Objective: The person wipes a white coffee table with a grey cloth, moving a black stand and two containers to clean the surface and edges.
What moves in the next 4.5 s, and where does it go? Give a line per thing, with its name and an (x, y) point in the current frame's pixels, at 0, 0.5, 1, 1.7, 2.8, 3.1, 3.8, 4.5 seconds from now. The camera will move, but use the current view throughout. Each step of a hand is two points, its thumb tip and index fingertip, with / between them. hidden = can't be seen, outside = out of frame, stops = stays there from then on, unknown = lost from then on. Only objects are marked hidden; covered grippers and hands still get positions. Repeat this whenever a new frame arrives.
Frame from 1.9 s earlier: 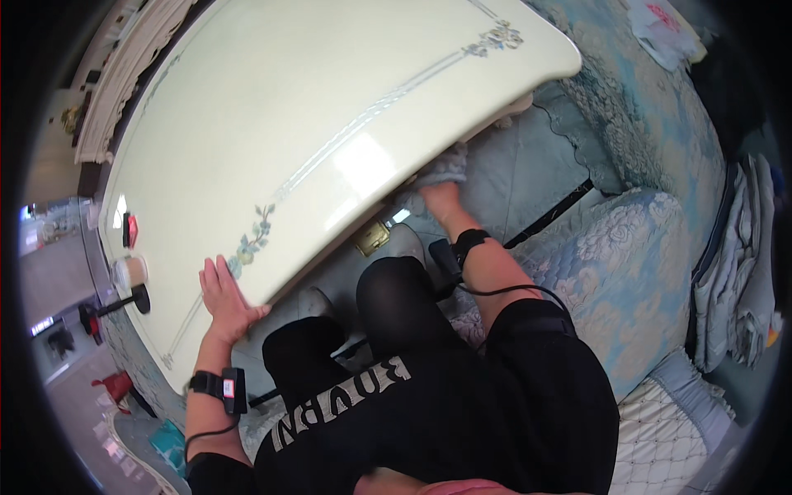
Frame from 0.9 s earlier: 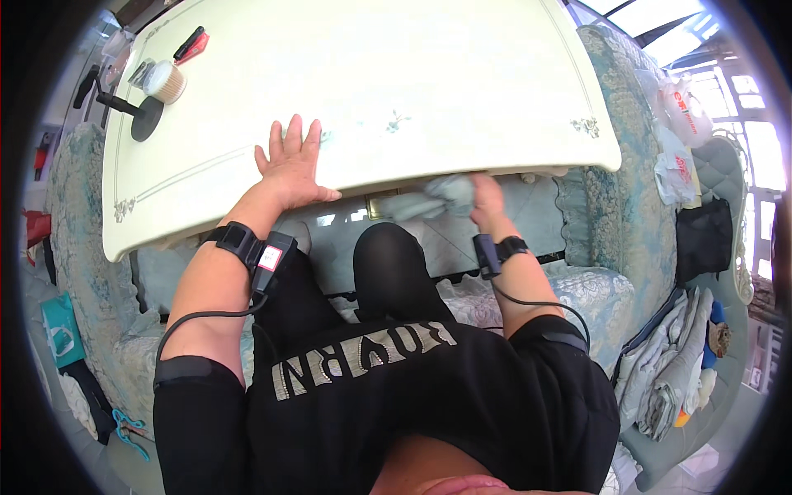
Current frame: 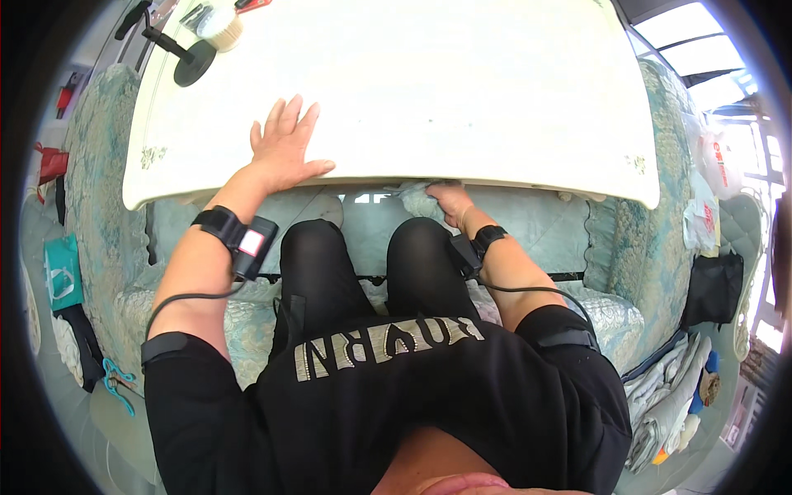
grey cloth: (421, 200) (367, 212) (496, 200) (534, 199) (598, 130) (570, 128) (368, 106) (326, 112)
left hand: (326, 162)/(315, 102) (324, 174)/(310, 112) (321, 163)/(310, 105) (323, 157)/(312, 99) (249, 245)/(240, 232) (251, 248)/(241, 235) (305, 187)/(271, 145) (343, 173)/(353, 136)
right hand: (426, 184)/(421, 184) (373, 206)/(377, 207) (514, 186)/(518, 176) (562, 194)/(560, 185) (628, 152)/(624, 141) (570, 133)/(601, 122) (372, 129)/(386, 86) (477, 129)/(498, 97)

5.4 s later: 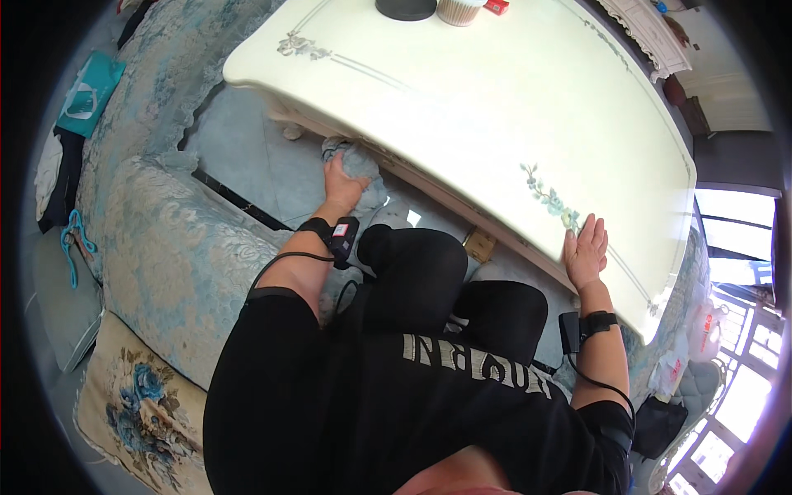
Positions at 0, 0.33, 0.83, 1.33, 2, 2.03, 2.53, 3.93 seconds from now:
grey cloth: (355, 167) (349, 156) (388, 177) (412, 189) (501, 258) (503, 260) (456, 235) (583, 314)
left hand: (367, 177)/(339, 146) (372, 183)/(358, 147) (398, 201)/(400, 171) (417, 223)/(427, 190) (484, 257)/(503, 237) (486, 257)/(505, 237) (452, 222)/(463, 211) (576, 302)/(611, 300)

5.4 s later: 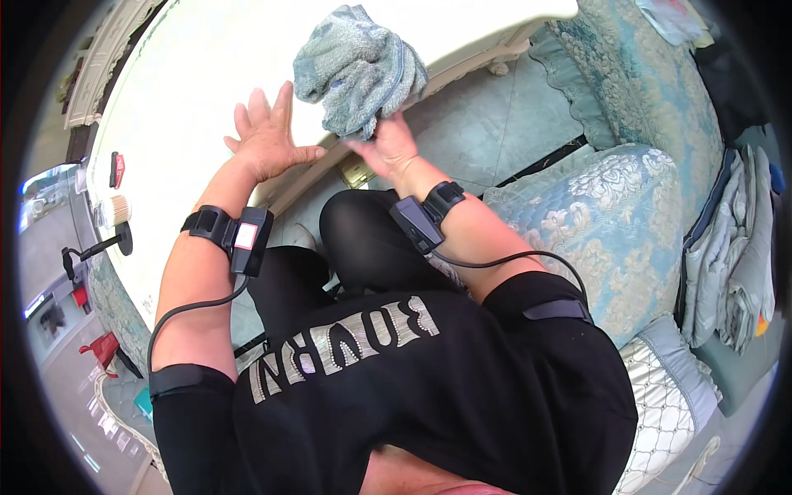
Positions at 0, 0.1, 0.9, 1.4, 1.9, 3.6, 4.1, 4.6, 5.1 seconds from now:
grey cloth: (358, 72) (358, 75) (377, 70) (369, 130) (390, 151) (540, 56) (518, 62) (411, 136) outside
right hand: (363, 103)/(366, 85) (362, 102)/(348, 94) (395, 99)/(436, 64) (394, 120)/(375, 96) (414, 131)/(398, 125) (537, 44)/(542, 46) (487, 57)/(520, 55) (423, 123)/(430, 103) unknown

